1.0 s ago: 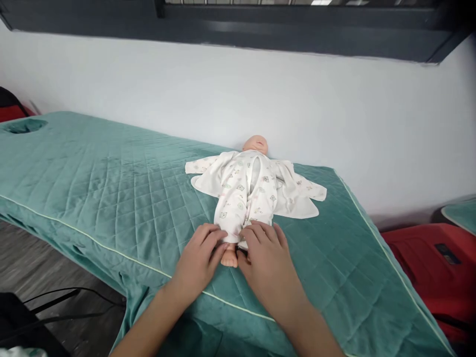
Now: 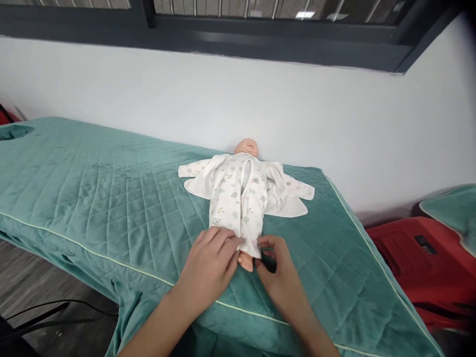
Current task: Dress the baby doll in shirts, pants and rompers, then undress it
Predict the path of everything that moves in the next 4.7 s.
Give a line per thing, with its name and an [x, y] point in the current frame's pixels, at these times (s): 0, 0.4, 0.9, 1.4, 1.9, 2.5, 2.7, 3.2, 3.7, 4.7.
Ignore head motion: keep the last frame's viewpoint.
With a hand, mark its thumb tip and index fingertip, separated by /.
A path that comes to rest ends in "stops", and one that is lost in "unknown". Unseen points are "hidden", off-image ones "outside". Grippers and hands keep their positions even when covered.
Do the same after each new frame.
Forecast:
white printed baby shirt: [271, 182] [271, 182] [271, 182] [271, 182] [271, 182] [272, 183] [273, 183] [274, 184] [271, 186] [261, 177]
white printed baby pants: [238, 203] [240, 203] [241, 204] [241, 208] [241, 214] stops
left hand: [234, 253]/[241, 246] [247, 250]/[246, 245] [255, 253]/[256, 250] [235, 259]/[244, 255] [210, 207]/[218, 199] [229, 211]/[235, 199] [228, 205]/[232, 197] [213, 200]/[213, 204] [190, 191]/[191, 188] [201, 176]/[201, 184]
right hand: [260, 256]/[258, 241] [264, 252]/[256, 247] [269, 255]/[262, 248] [263, 266]/[258, 267] [271, 220]/[261, 214] [259, 217]/[253, 214] [265, 221]/[253, 216] [266, 217]/[264, 223] [291, 208]/[292, 206] [262, 196]/[260, 201]

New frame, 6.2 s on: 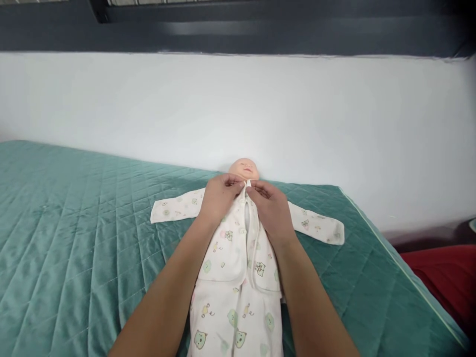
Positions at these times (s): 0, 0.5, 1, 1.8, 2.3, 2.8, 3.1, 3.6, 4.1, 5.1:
left hand: [243, 182]/[245, 183] [242, 189]/[244, 184] [239, 188]/[240, 186] [241, 190]/[246, 187] [238, 186]/[248, 187] [242, 189]/[245, 193] [240, 187]/[246, 191] [238, 185]/[246, 190] [234, 195]/[235, 190] [240, 206]/[242, 207]
right hand: [249, 187]/[247, 184] [246, 190]/[247, 186] [244, 190]/[245, 187] [243, 196]/[246, 188] [255, 192]/[246, 191] [252, 192]/[247, 186] [250, 193]/[247, 184] [252, 191]/[242, 186] [264, 212]/[258, 207] [249, 216]/[250, 213]

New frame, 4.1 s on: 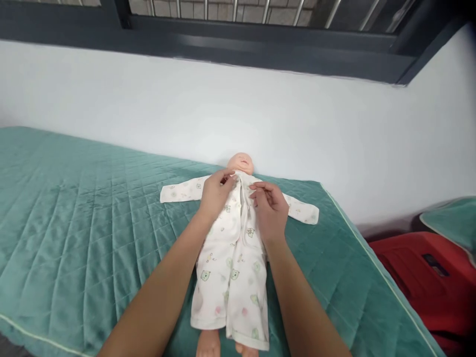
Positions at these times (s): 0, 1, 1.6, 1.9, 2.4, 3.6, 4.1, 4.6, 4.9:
left hand: [235, 177]/[236, 174] [240, 186]/[241, 187] [241, 186]/[242, 188] [239, 188]/[241, 186] [239, 187]/[241, 185] [244, 204]/[245, 206] [242, 205]/[243, 206] [242, 205]/[239, 207] [243, 208]/[240, 210]
right hand: [258, 188]/[254, 186] [246, 194]/[247, 192] [245, 188]/[244, 186] [241, 192]/[242, 188] [239, 196]/[241, 187] [247, 199]/[250, 209] [246, 200]/[247, 211] [245, 197]/[244, 210] [247, 195]/[247, 204]

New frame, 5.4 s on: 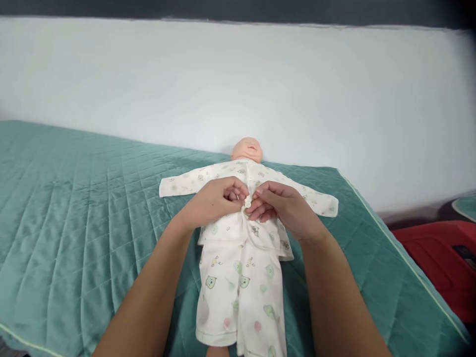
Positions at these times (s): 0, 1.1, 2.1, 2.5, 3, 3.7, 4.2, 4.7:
white printed baby shirt: [245, 212] [239, 204] [244, 207] [244, 205] [245, 203] [241, 205] stops
white printed baby pants: [241, 295] [241, 295] [241, 295] [241, 295] [241, 295] [241, 295] [241, 295] [232, 287]
left hand: [240, 206]/[245, 201] [221, 175]/[225, 172] [246, 174]/[252, 160] [246, 174]/[251, 162] [237, 176]/[251, 174] [180, 190]/[175, 177] [187, 290]/[194, 253] [199, 329]/[203, 309]
right hand: [256, 188]/[256, 198] [247, 192]/[254, 168] [246, 178]/[247, 166] [250, 173]/[248, 164] [254, 179]/[253, 168] [274, 202]/[279, 184] [278, 266]/[281, 233] outside/[235, 339]

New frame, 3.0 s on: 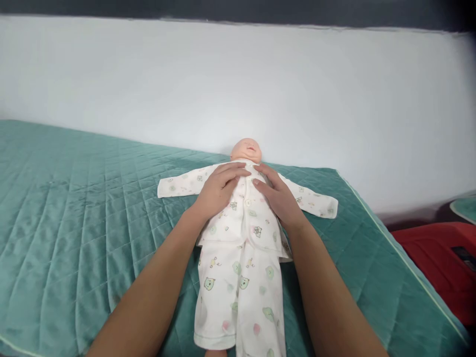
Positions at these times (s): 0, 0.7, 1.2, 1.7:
white printed baby pants: [239, 295] [239, 295] [239, 295] [231, 289]
left hand: [236, 176]/[250, 174] [178, 191]/[173, 177] [185, 294]/[193, 255] [197, 333]/[202, 312]
right hand: [253, 180]/[253, 168] [274, 202]/[278, 184] [277, 268]/[281, 234] outside/[234, 344]

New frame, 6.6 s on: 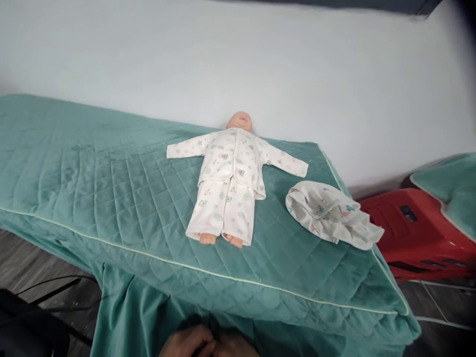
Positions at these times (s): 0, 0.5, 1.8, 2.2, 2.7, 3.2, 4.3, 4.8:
right hand: [213, 348]/[203, 351] [243, 297]/[245, 300] unknown

